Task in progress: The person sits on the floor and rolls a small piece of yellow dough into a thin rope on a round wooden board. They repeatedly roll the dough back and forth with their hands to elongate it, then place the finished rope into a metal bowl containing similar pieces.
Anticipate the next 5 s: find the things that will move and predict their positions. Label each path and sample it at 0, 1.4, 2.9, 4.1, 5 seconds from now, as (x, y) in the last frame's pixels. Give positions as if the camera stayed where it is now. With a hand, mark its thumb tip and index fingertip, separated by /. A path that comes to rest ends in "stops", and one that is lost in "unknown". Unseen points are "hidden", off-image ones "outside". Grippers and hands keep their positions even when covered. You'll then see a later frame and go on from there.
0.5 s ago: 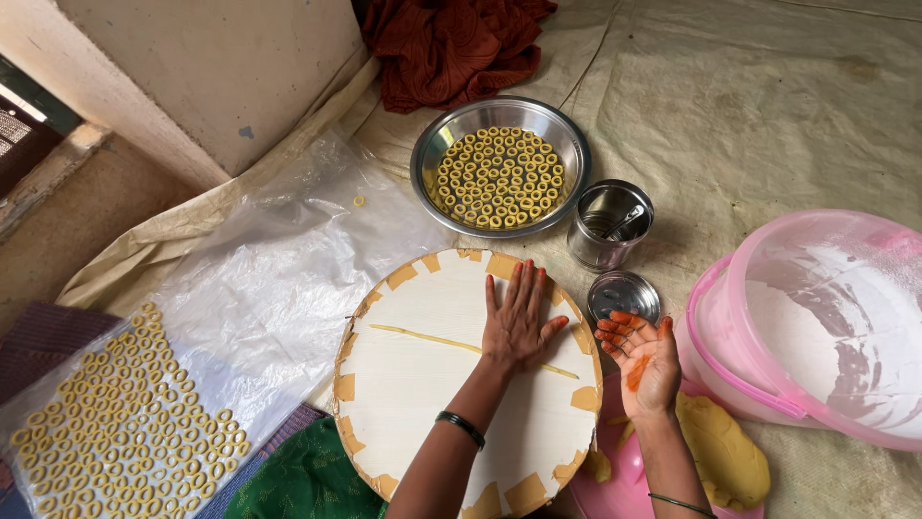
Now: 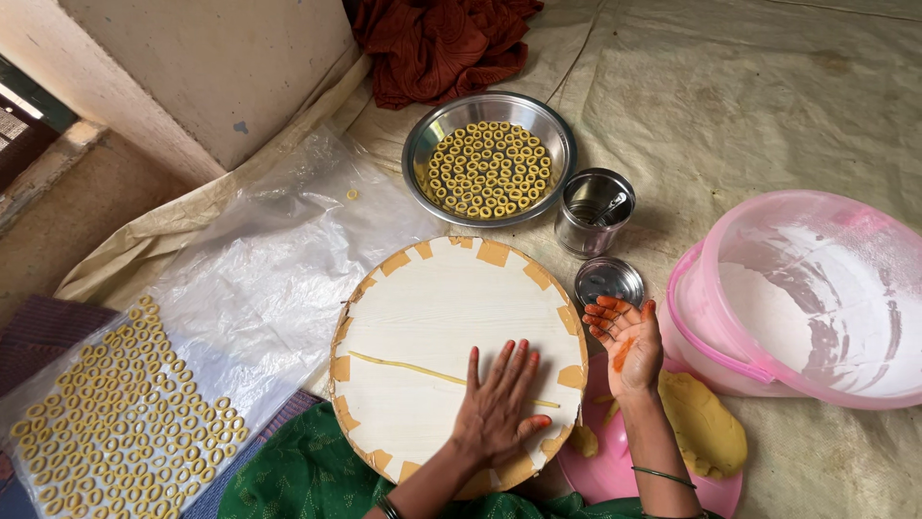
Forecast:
thin yellow dough rope: (455, 379) (466, 347) (465, 360) (455, 354) (455, 354)
left hand: (554, 421)/(537, 354) (586, 342)/(560, 287) (614, 381)/(594, 321) (322, 386)/(302, 373) (305, 356)/(335, 340)
right hand: (655, 303)/(605, 300) (660, 301)/(609, 296) (682, 301)/(631, 293) (665, 407)/(632, 401) outside

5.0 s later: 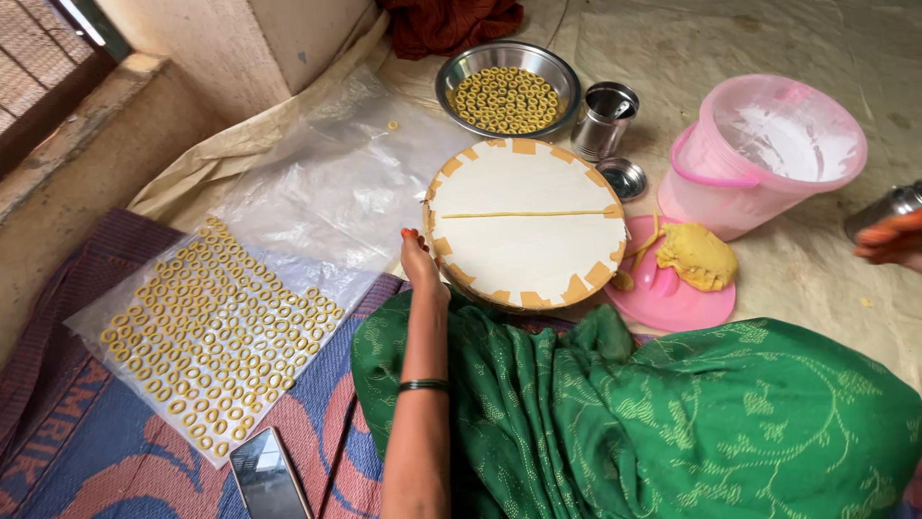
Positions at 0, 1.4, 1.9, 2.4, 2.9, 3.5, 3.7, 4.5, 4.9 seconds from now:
thin yellow dough rope: (527, 213) (517, 237) (518, 226) (523, 217) (529, 231) (528, 218) (527, 221) (527, 223) (526, 248)
left hand: (403, 230)/(415, 228) (377, 213)/(406, 197) (382, 198)/(408, 183) (386, 200)/(407, 184) (399, 197)/(406, 181) (415, 199)/(420, 185) (413, 200)/(420, 187) (411, 202)/(418, 189) (420, 205)/(420, 193)
right hand: (893, 204)/(809, 214) (428, 243)/(439, 207) (428, 236)/(434, 199) (426, 209)/(434, 179) (486, 219)/(493, 190) (478, 191)/(484, 162) (478, 207)/(483, 177) (497, 182)/(503, 158) (532, 239)/(537, 208)

